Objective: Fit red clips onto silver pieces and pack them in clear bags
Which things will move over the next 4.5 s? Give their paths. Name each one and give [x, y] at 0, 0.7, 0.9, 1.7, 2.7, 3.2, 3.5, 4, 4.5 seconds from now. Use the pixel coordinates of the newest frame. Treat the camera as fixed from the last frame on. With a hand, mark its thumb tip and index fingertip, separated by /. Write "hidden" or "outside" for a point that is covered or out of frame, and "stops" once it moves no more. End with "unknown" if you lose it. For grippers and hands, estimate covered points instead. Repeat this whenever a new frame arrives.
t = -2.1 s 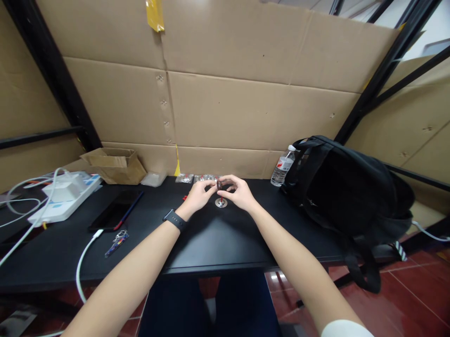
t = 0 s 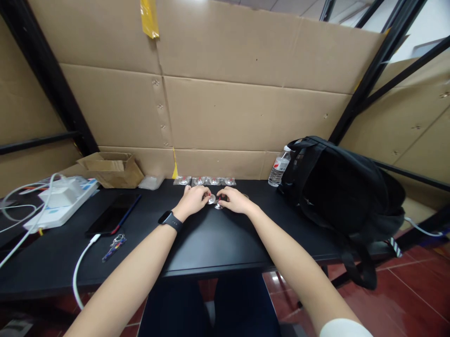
silver disc with red clip: [219, 204] [216, 196] [217, 201] [216, 198] [213, 198] [217, 194] [218, 196] [225, 188] [239, 183]
silver disc: [212, 198] [213, 195] [214, 201] [214, 198] [211, 198] [216, 194] [216, 196] [223, 188] [237, 183]
small red clip: [208, 198] [211, 195] [211, 200] [211, 198] [208, 198] [212, 195] [212, 196] [220, 188] [235, 182]
clear plastic bag: hidden hidden hidden hidden [150, 183] [156, 178] [156, 176] [164, 161] [222, 196]
left hand: [209, 196]/[210, 198] [211, 195]/[212, 196] [212, 200]/[214, 201] [213, 199]/[213, 200] [196, 186]/[197, 181] [160, 180]/[160, 175] [158, 181]/[153, 173] [161, 170]/[157, 158] [217, 207]/[222, 208]
right hand: [219, 203]/[217, 198] [219, 195]/[219, 196] [220, 199]/[221, 199] [217, 200]/[215, 195] [212, 204]/[210, 193] [216, 201]/[214, 190] [216, 202]/[214, 191] [223, 194]/[222, 183] [236, 188]/[235, 178]

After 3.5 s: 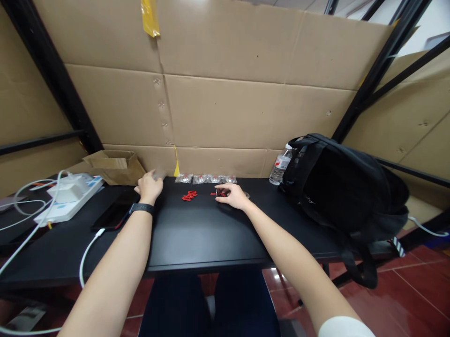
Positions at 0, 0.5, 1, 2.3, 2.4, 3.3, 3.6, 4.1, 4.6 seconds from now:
silver disc with red clip: [218, 194] [225, 186] [240, 181] [234, 199] [233, 201] [226, 194] [226, 193] [226, 199] [222, 192]
silver disc: [217, 194] [224, 186] [237, 180] [232, 200] [232, 201] hidden hidden [226, 200] [222, 192]
small red clip: [213, 194] [220, 186] [235, 180] hidden hidden hidden hidden hidden hidden
clear plastic bag: [158, 174] [165, 159] [223, 193] [220, 196] [220, 196] [221, 196] [224, 200] [226, 201] [221, 191]
left hand: [160, 179]/[156, 171] [163, 167]/[158, 155] [217, 204]/[223, 205] [220, 216]/[227, 206] [221, 218]/[227, 207] [219, 220]/[228, 209] [219, 215]/[224, 210] [218, 206]/[219, 201] [213, 194]/[213, 195]
right hand: [216, 200]/[215, 188] [224, 191]/[222, 181] [237, 186]/[235, 175] [234, 210]/[235, 204] [233, 210]/[235, 205] [224, 197]/[225, 189] [222, 197]/[222, 189] [232, 203]/[228, 198] [229, 192]/[229, 196]

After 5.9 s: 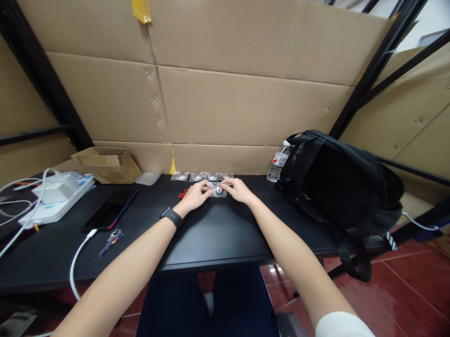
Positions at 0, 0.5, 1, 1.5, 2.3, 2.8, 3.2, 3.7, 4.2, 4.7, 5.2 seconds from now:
silver disc with red clip: [219, 190] [183, 183] [187, 185] stops
silver disc: [219, 190] [182, 182] [191, 184] stops
clear plastic bag: [218, 190] [182, 183] [187, 184] stops
silver disc: hidden hidden hidden [240, 194] [240, 194] [228, 185] [217, 184] stops
small red clip: hidden hidden hidden hidden [186, 194] [197, 183] [213, 186] [212, 187] [213, 186] stops
left hand: [214, 191]/[214, 189] [177, 183]/[174, 180] [182, 179]/[179, 179] [187, 191]/[190, 193] [187, 192]/[186, 193] [200, 184]/[200, 184] [213, 187]/[213, 187] [213, 186]/[213, 187] [212, 187]/[213, 187] [212, 185]/[212, 185] [214, 188]/[217, 179]
right hand: [221, 186]/[219, 188] [225, 187]/[223, 185] [231, 187]/[228, 184] [240, 200]/[235, 191] [240, 200]/[235, 192] [229, 193]/[226, 182] [217, 191]/[218, 179] [214, 193]/[215, 180] [213, 193]/[218, 186] [216, 188]/[217, 187] [218, 187]/[218, 189]

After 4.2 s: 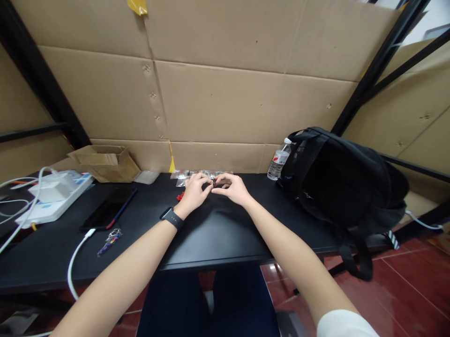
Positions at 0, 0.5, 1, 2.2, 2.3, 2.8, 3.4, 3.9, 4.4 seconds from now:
silver disc: [213, 184] [214, 183] [214, 183] [212, 191] [211, 194] [218, 197] stops
left hand: [211, 185]/[213, 186] [212, 183]/[212, 184] [214, 187]/[217, 178] [215, 196]/[215, 190] [215, 200]/[215, 191] [181, 192]/[181, 190] [190, 192]/[188, 194] [191, 185]/[189, 188] [189, 187]/[190, 186]
right hand: [213, 192]/[218, 185] [216, 186]/[217, 185] [218, 186]/[218, 188] [221, 186]/[221, 188] [220, 189]/[220, 192] [229, 192]/[228, 187] [241, 199]/[237, 191] [241, 193]/[237, 188] [239, 192]/[235, 187]

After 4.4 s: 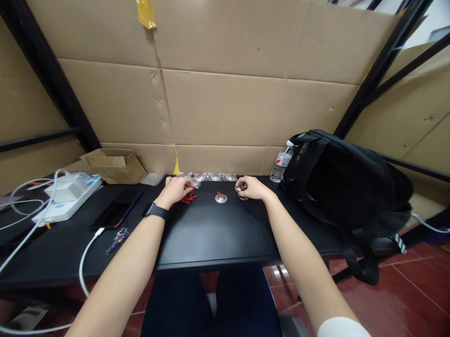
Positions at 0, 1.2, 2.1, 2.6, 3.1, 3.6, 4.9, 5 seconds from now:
silver disc: [240, 188] [215, 183] [217, 185] [217, 186] [217, 185] [219, 186] [214, 193] [214, 191]
small red clip: [191, 188] [213, 184] [215, 185] [216, 185] [216, 186] hidden [211, 193] [211, 191]
left hand: [192, 189]/[193, 188] [213, 185]/[215, 186] [215, 186]/[216, 187] [214, 187]/[216, 188] [215, 186]/[216, 186] [219, 187]/[219, 187] [210, 190]/[211, 193] [209, 190]/[210, 192]
right hand: [241, 194]/[237, 189] [216, 193]/[217, 181] [216, 195]/[219, 181] [217, 195]/[220, 182] [219, 187]/[219, 188] [218, 189]/[221, 192] [222, 197]/[221, 198] [222, 190]/[222, 191]

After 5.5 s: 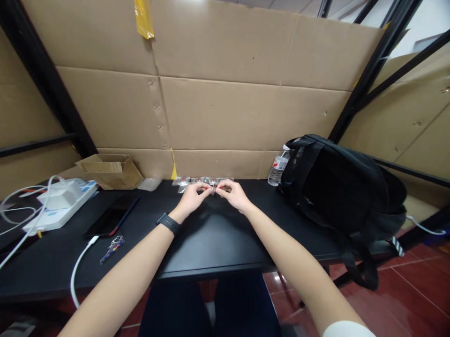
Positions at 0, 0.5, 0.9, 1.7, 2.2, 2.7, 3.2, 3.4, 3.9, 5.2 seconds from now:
silver disc: [215, 190] [213, 192] [218, 188] [220, 185] [227, 180] [233, 185] [229, 201] [229, 202] [222, 204] [219, 202]
small red clip: [220, 188] [218, 190] [221, 186] [224, 184] [231, 179] [233, 186] [231, 198] [230, 200] [224, 202] [222, 199]
silver disc: [213, 190] [212, 192] [217, 188] [219, 185] [226, 180] [231, 185] [228, 202] [227, 203] [220, 205] [218, 203]
small red clip: [209, 189] [207, 190] [212, 187] [215, 185] [223, 180] hidden hidden hidden hidden hidden
clear plastic bag: hidden [148, 184] [148, 184] [151, 181] [212, 187] [225, 198] [217, 197] [218, 198] [217, 199] [214, 197]
left hand: [213, 190]/[213, 191] [211, 191]/[212, 192] [181, 177]/[180, 172] [147, 182]/[144, 174] [213, 203]/[222, 190] [226, 216]/[228, 209] [222, 217]/[225, 213] [220, 217]/[223, 213] [217, 221]/[223, 214] [215, 220]/[223, 212]
right hand: [215, 191]/[217, 191] [213, 193]/[211, 183] [215, 194]/[215, 180] [219, 192]/[218, 179] [225, 185]/[225, 174] [229, 191]/[227, 181] [231, 208]/[228, 201] [230, 211]/[229, 206] [224, 213]/[223, 205] [223, 207]/[220, 203]

